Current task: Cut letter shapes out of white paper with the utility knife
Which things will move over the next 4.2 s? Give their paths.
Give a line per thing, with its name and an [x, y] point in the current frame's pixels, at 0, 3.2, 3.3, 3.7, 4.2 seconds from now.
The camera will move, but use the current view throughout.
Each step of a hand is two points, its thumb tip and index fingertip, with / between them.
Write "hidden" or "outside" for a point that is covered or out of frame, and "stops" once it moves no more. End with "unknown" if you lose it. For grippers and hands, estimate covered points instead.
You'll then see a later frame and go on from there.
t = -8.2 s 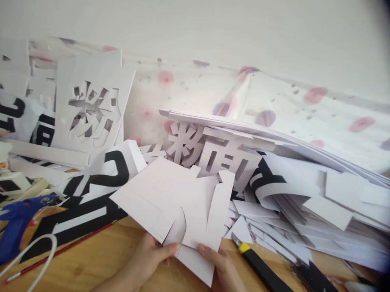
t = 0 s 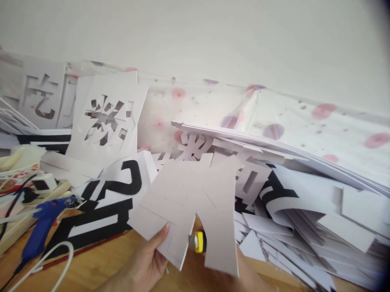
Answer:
white sheet with traced character: [186, 207] [180, 205] [178, 204] [161, 189] [164, 190]
yellow and black utility knife: [199, 242] [207, 242] [205, 242] [243, 234] [230, 239]
left hand: [169, 225]/[169, 218] [171, 225]/[171, 214] [169, 223]/[168, 211] [160, 213]/[154, 198] [164, 218]/[159, 207]
right hand: [208, 252]/[197, 237] [203, 243]/[201, 228] [204, 243]/[201, 230] [230, 228]/[229, 226] [219, 233]/[219, 224]

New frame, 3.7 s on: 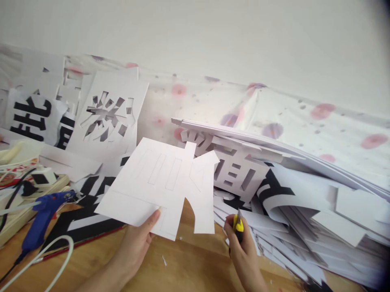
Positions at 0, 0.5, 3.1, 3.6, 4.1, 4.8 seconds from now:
white sheet with traced character: [160, 185] [162, 186] hidden hidden hidden [152, 179]
yellow and black utility knife: [239, 229] [227, 234] [198, 251] [195, 251] [201, 252] [252, 268]
left hand: [159, 207]/[153, 194] [162, 213]/[157, 203] unknown
right hand: [227, 224]/[226, 222] [216, 227]/[216, 219] [195, 248]/[193, 260] [193, 250]/[192, 259] [197, 251]/[198, 257] [196, 235]/[207, 202]

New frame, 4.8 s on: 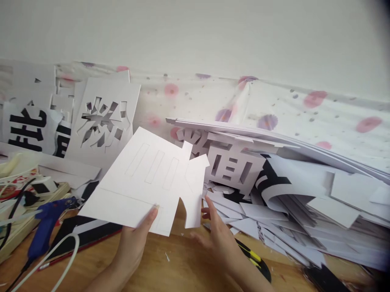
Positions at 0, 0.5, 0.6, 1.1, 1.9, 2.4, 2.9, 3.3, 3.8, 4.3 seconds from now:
white sheet with traced character: [149, 180] [156, 185] [158, 185] [168, 227] [163, 249] [155, 257] [163, 258] [162, 263] [162, 266] [162, 266]
yellow and black utility knife: [251, 256] [251, 256] [251, 256] [251, 256] [251, 256] [236, 249] [244, 237] [228, 266] [229, 280] [229, 281]
left hand: [156, 206]/[152, 199] [162, 212]/[158, 202] [166, 216]/[161, 204] [187, 291]/[192, 264] [158, 208]/[166, 199] [180, 273]/[188, 235] [201, 275]/[194, 232] [193, 246]/[191, 226] stops
right hand: [196, 230]/[206, 197] [196, 230]/[209, 199] [198, 228]/[209, 200] [218, 224]/[217, 203] [219, 242]/[205, 216] [224, 243]/[221, 228] [250, 251]/[245, 244] [235, 273]/[228, 267] [238, 289]/[230, 283] outside/[231, 286]

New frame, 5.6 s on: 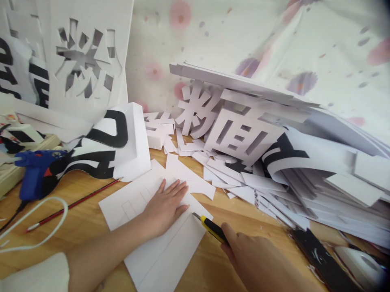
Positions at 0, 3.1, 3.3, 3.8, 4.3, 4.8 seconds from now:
yellow and black utility knife: [214, 230] [222, 235] [220, 235] [216, 232] [218, 234] [230, 246]
right hand: [235, 251]/[230, 233] [230, 246]/[226, 243] [227, 246]/[224, 244] [225, 241]/[225, 229] [235, 244]/[233, 226] [243, 261]/[238, 256]

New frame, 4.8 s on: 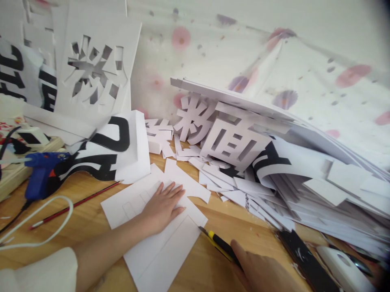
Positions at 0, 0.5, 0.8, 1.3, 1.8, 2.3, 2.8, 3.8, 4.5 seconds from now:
white sheet with traced character: [155, 222] [154, 219] [154, 219] [154, 219] [154, 221] [153, 223] [166, 220] [164, 211] [182, 221]
yellow and black utility knife: [222, 246] [224, 241] [212, 235] [212, 234] [214, 236] [240, 257] [233, 226] [235, 222] [236, 212]
right hand: [234, 259]/[230, 255] [231, 253]/[229, 252] [216, 243]/[214, 238] [216, 243]/[215, 238] [226, 246]/[222, 243] [251, 272]/[248, 270] [228, 213]/[228, 221] [232, 210]/[223, 212] [233, 203]/[230, 202]

